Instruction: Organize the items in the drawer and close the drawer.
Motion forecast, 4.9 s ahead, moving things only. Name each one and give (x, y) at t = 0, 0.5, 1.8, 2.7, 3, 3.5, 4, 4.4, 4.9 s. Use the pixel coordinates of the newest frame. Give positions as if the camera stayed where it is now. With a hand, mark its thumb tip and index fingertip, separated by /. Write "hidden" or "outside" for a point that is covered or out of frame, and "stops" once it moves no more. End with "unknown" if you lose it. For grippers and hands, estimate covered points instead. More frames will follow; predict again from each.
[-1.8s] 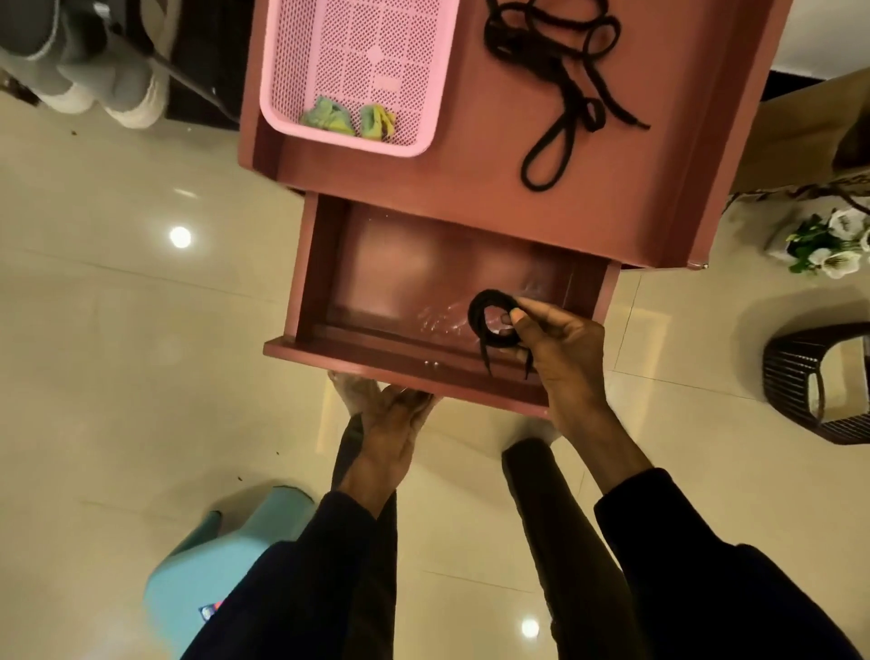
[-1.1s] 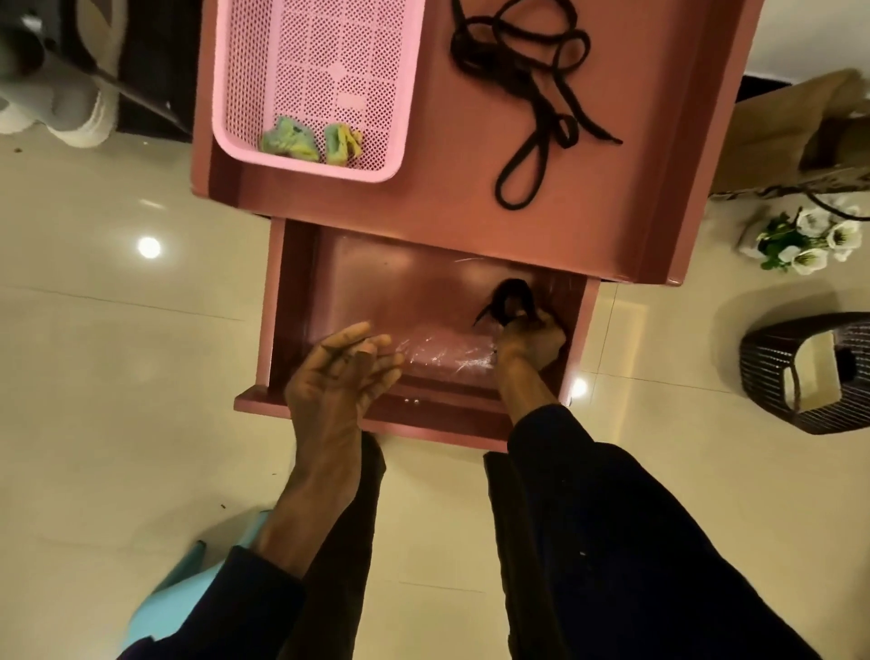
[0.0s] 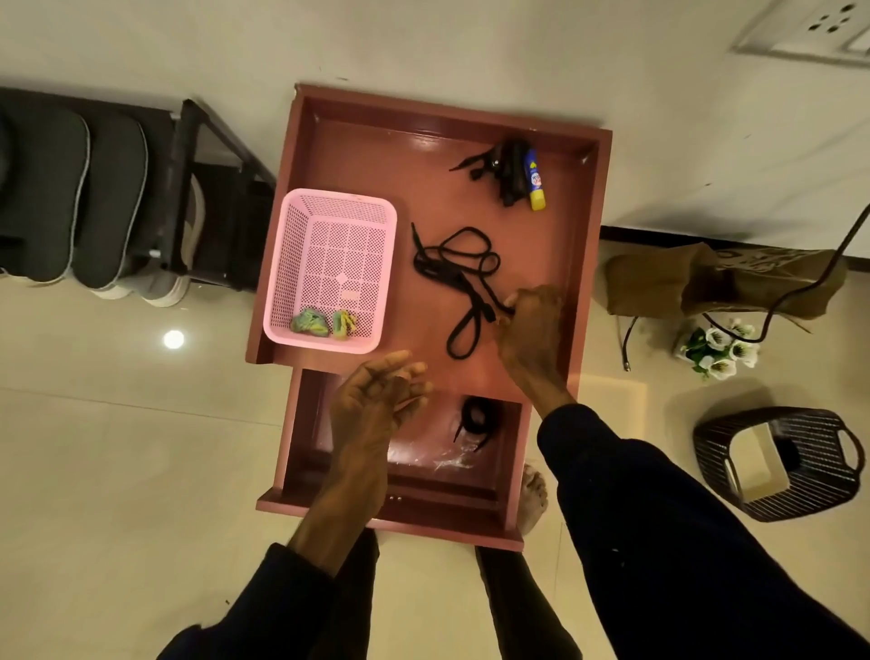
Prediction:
black shoelace: (459, 276) (476, 300) hidden hidden hidden hidden hidden hidden hidden
left hand: (411, 373)/(409, 357) (491, 323)/(516, 342) unknown
right hand: (501, 322)/(503, 314) (487, 422)/(475, 401) unknown

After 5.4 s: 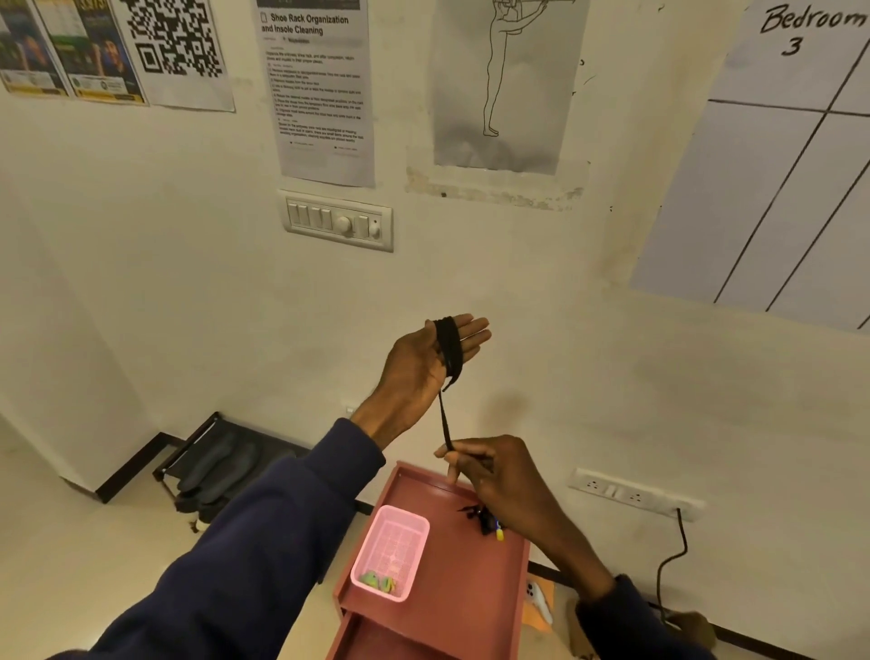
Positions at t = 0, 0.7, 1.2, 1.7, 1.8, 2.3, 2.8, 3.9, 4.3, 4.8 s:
black shoelace: (450, 351) (476, 397) (456, 379) (468, 404) (468, 393) (470, 402) (468, 397) (460, 446) (455, 476) (446, 504)
left hand: (437, 325)/(472, 328) (473, 370)/(510, 380) (458, 355)/(475, 364) (468, 381)/(503, 389) (462, 368)/(496, 368) (471, 385)/(489, 394) (461, 374)/(495, 372) (462, 401)/(471, 433) (469, 435)/(460, 466) (455, 463)/(468, 503)
right hand: (455, 447)/(443, 461) (501, 402)/(482, 409) (484, 424)/(484, 445) (493, 402)/(480, 411) (476, 426)/(464, 437) (500, 407)/(493, 414) (481, 433)/(464, 452) (481, 429)/(462, 426) (471, 462)/(467, 445) (469, 494)/(462, 472)

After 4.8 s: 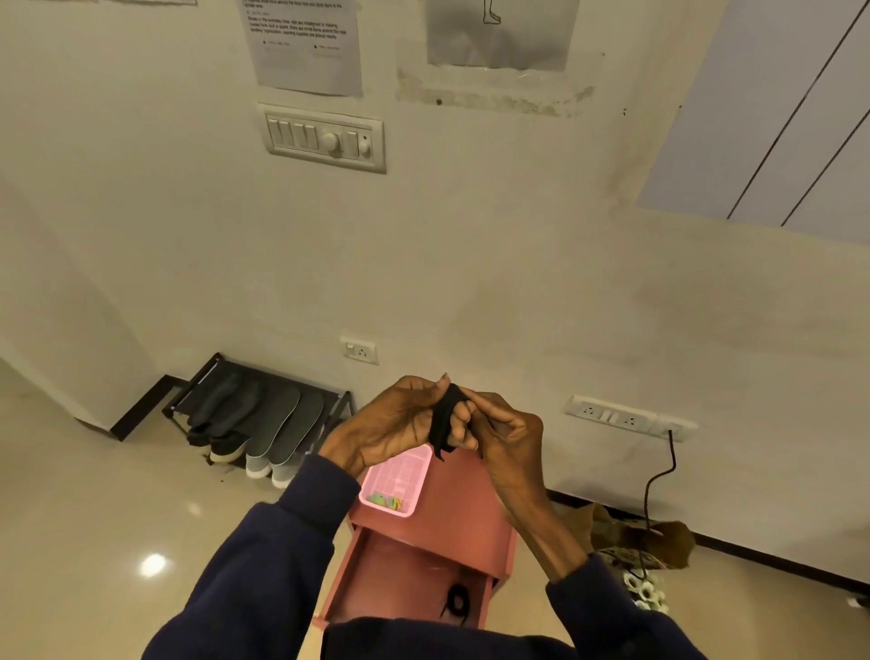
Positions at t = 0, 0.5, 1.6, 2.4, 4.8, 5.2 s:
black shoelace: (446, 418) (462, 418) (396, 516) (421, 615) (428, 587) (428, 587)
left hand: (454, 380)/(467, 416) (458, 387)/(482, 406) (399, 495)/(407, 504) (423, 596)/(431, 603) (414, 603)/(417, 590) (405, 598)/(412, 586)
right hand: (468, 408)/(462, 388) (479, 412)/(470, 391) (407, 505)/(404, 496) (431, 608)/(433, 598) (443, 606)/(444, 594) (442, 604)/(443, 590)

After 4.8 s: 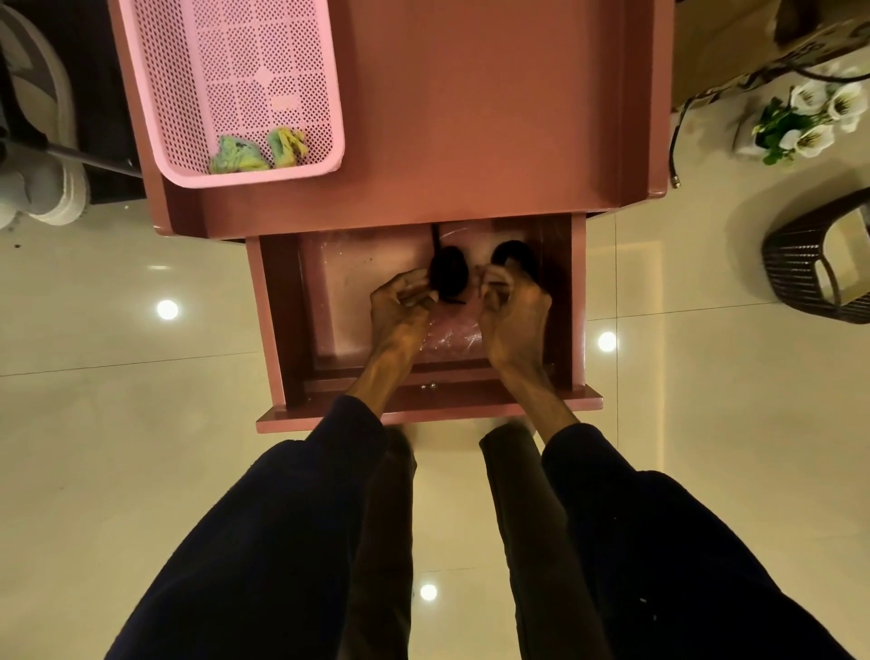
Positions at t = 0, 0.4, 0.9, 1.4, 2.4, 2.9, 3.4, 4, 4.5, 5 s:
black phone holder clamp: outside outside outside outside outside (444, 199) (348, 285) (346, 279) (341, 265) hidden
blue and yellow glue stick: outside outside outside outside (530, 54) (522, 181) (403, 274) (372, 267) (372, 267) hidden
reddish-brown drawer: (424, 320) (424, 320) (424, 320) (424, 320) (424, 320) (424, 320) (424, 320) (424, 320) (422, 315) (413, 241)
left hand: (431, 305)/(429, 280) (414, 308)/(417, 282) (366, 300)/(360, 272) (338, 213)/(341, 188) outside (398, 215)/(396, 180) (299, 319)/(319, 291) (342, 318)/(327, 282) (378, 382)/(394, 320) (361, 208)/(444, 172)
right hand: (492, 293)/(485, 275) (489, 297)/(484, 272) (482, 296)/(477, 261) (486, 165)/(475, 126) unknown

